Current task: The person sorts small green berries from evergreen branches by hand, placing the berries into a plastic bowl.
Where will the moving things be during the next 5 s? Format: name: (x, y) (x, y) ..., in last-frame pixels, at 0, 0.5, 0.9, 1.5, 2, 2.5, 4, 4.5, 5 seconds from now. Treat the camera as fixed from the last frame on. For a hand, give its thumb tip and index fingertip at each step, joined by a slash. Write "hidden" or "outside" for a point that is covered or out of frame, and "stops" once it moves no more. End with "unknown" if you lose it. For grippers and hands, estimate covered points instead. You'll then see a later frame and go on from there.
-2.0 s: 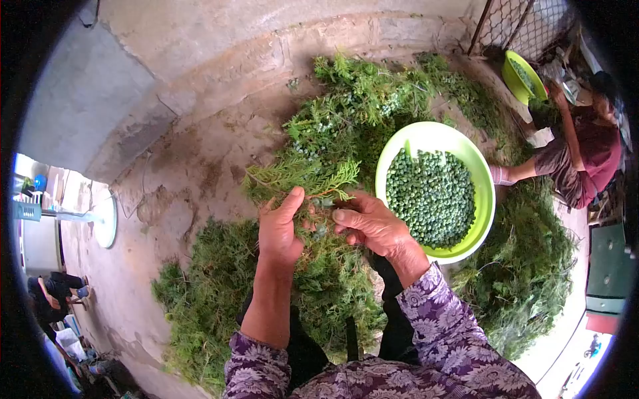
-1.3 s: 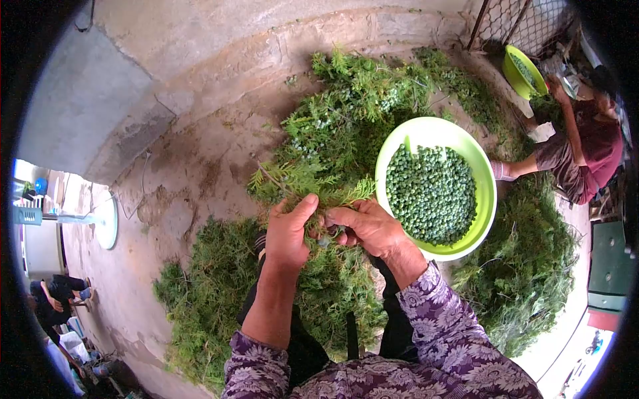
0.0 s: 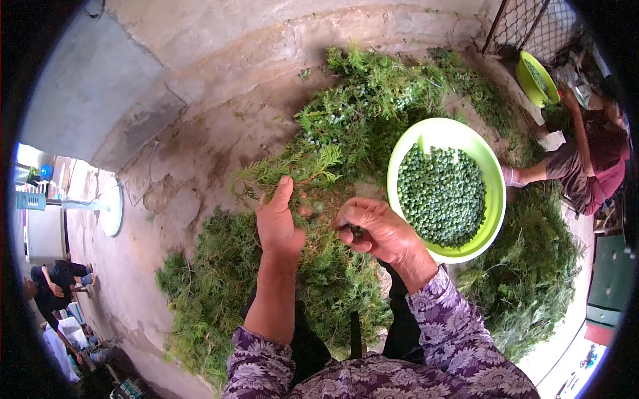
flat evergreen sprig: (295, 175) (302, 174) (294, 166) (300, 171) (304, 171) (316, 186) hidden hidden hidden
left hand: (282, 179)/(288, 177) (303, 178)/(294, 176) (269, 177)/(280, 178) (282, 179)/(293, 181) (281, 178)/(295, 184) (333, 210)/(324, 213) (253, 247)/(254, 227) (238, 247)/(240, 218) (237, 246)/(243, 217)
right hand: (346, 212)/(343, 218) (329, 216)/(333, 210) (337, 228)/(334, 226) (314, 222)/(320, 206) (333, 229)/(329, 218) (458, 169)/(457, 158) (262, 160)/(265, 148) (265, 157)/(262, 150) (252, 148)/(254, 152)

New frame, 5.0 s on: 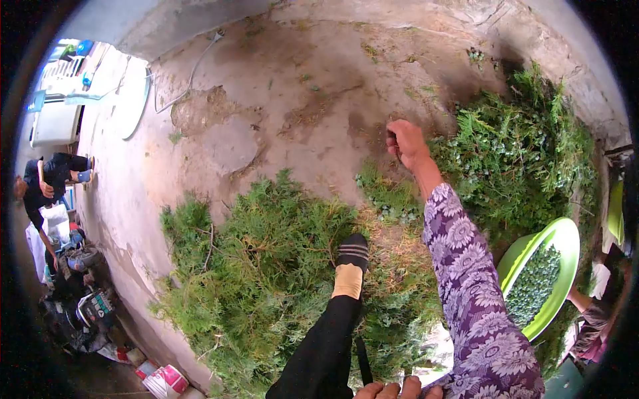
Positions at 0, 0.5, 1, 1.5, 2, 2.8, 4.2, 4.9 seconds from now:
bushy evergreen branch with berries: (389, 195) (415, 220) (482, 306) outside hidden hidden outside outside
left hand: outside/(439, 389) outside/(459, 390) outside/(482, 387) outside unknown
right hand: (390, 123)/(389, 129) (435, 159)/(434, 170) (563, 297)/(549, 301) unknown

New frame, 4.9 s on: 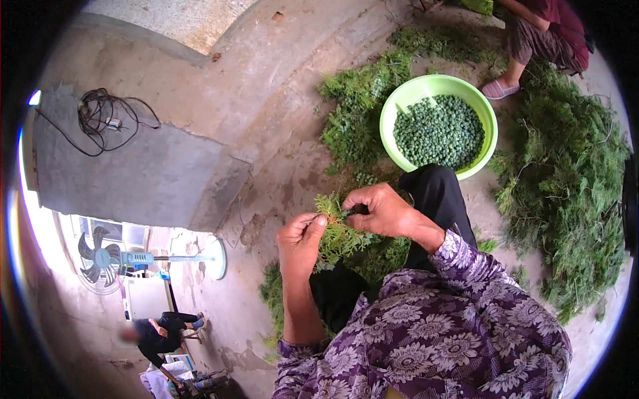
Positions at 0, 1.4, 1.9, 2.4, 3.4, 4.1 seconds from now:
bushy evergreen branch with berries: (337, 229) (310, 218) (306, 214) (307, 218) (299, 221) (307, 215)
left hand: (322, 218)/(322, 218) (277, 225)/(276, 223) (278, 220)/(281, 216) (275, 220)/(279, 215) (271, 221)/(281, 219) (279, 218)/(285, 214)
right hand: (352, 223)/(351, 210) (362, 195)/(361, 194) (330, 226)/(324, 216) (329, 226)/(329, 223) (339, 208)/(333, 214) (328, 226)/(323, 223)

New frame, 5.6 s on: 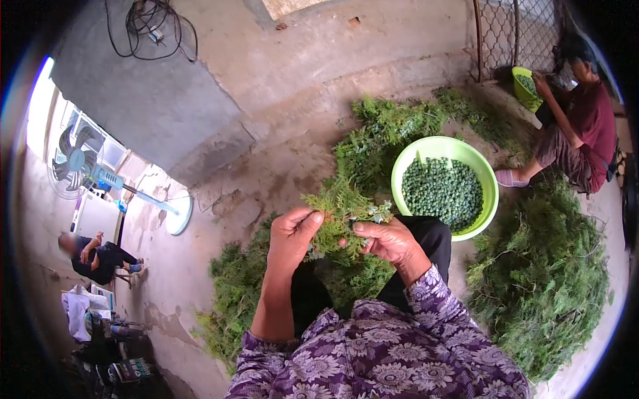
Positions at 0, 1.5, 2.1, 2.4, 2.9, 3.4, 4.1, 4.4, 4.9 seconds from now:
bushy evergreen branch with berries: (344, 214) (330, 230) (322, 229) (307, 229) (322, 221) (330, 225) (337, 229) stops
left hand: (324, 218)/(323, 216) (316, 220)/(319, 214) (314, 217)/(316, 219) (293, 213)/(296, 221) (311, 233)/(313, 238) (324, 238)/(324, 240) (327, 244)/(327, 246) (330, 248)/(328, 251) (334, 247)/(331, 252)
right hand: (356, 223)/(350, 215) (346, 257)/(347, 241) (338, 260)/(342, 250) (365, 252)/(360, 246) (367, 218)/(358, 217) (348, 223)/(347, 230) (356, 232)/(348, 226) (350, 230)/(337, 228) (353, 232)/(343, 221)

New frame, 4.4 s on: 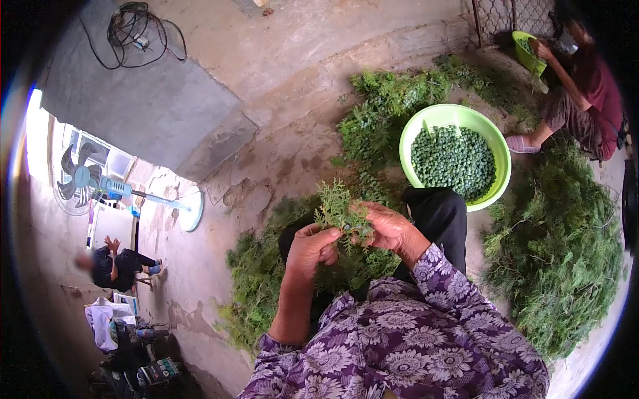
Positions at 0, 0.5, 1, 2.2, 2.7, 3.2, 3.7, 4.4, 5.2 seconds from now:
handful of green berries: (365, 226) (360, 225) hidden (378, 233) (367, 228) (363, 230) (361, 227) (363, 226) (361, 233)
left hand: (336, 229)/(335, 232) (341, 227)/(339, 233) (342, 222)/(342, 226) (327, 239)/(325, 244) (330, 224)/(332, 228) (344, 222)/(345, 222) (341, 222)/(340, 225) (346, 219)/(343, 218) (337, 218)/(335, 215)
right hand: (356, 209)/(343, 207) (360, 210)/(350, 199) (357, 213)/(352, 205) (366, 221)/(362, 218) (363, 202)/(349, 217) (363, 201)/(349, 220) (359, 212)/(351, 218) (357, 215)/(351, 211) (365, 200)/(345, 224)

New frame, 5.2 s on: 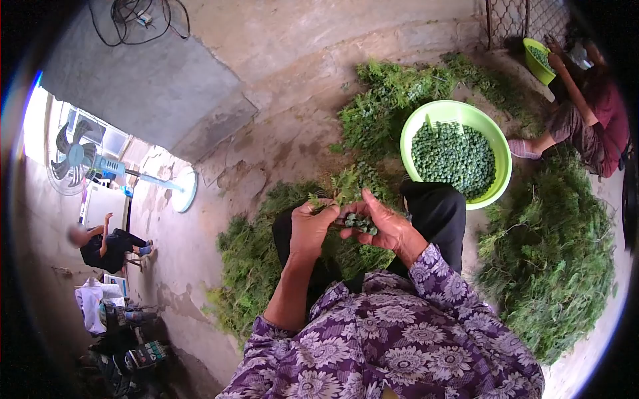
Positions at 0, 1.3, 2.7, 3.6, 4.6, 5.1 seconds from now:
bushy evergreen branch with berries: (343, 195) (308, 198) (311, 218) (308, 209) (312, 207) (317, 211)
left hand: (337, 206)/(335, 203) (310, 201)/(311, 207) (294, 193)/(303, 198) (308, 207)/(312, 207) (304, 202)/(311, 203) (315, 204)/(323, 204)
right hand: (367, 189)/(344, 213) (433, 158)/(431, 153) (343, 240)/(344, 223) (376, 219)/(371, 217) (362, 224)/(359, 219) (343, 232)/(336, 215)

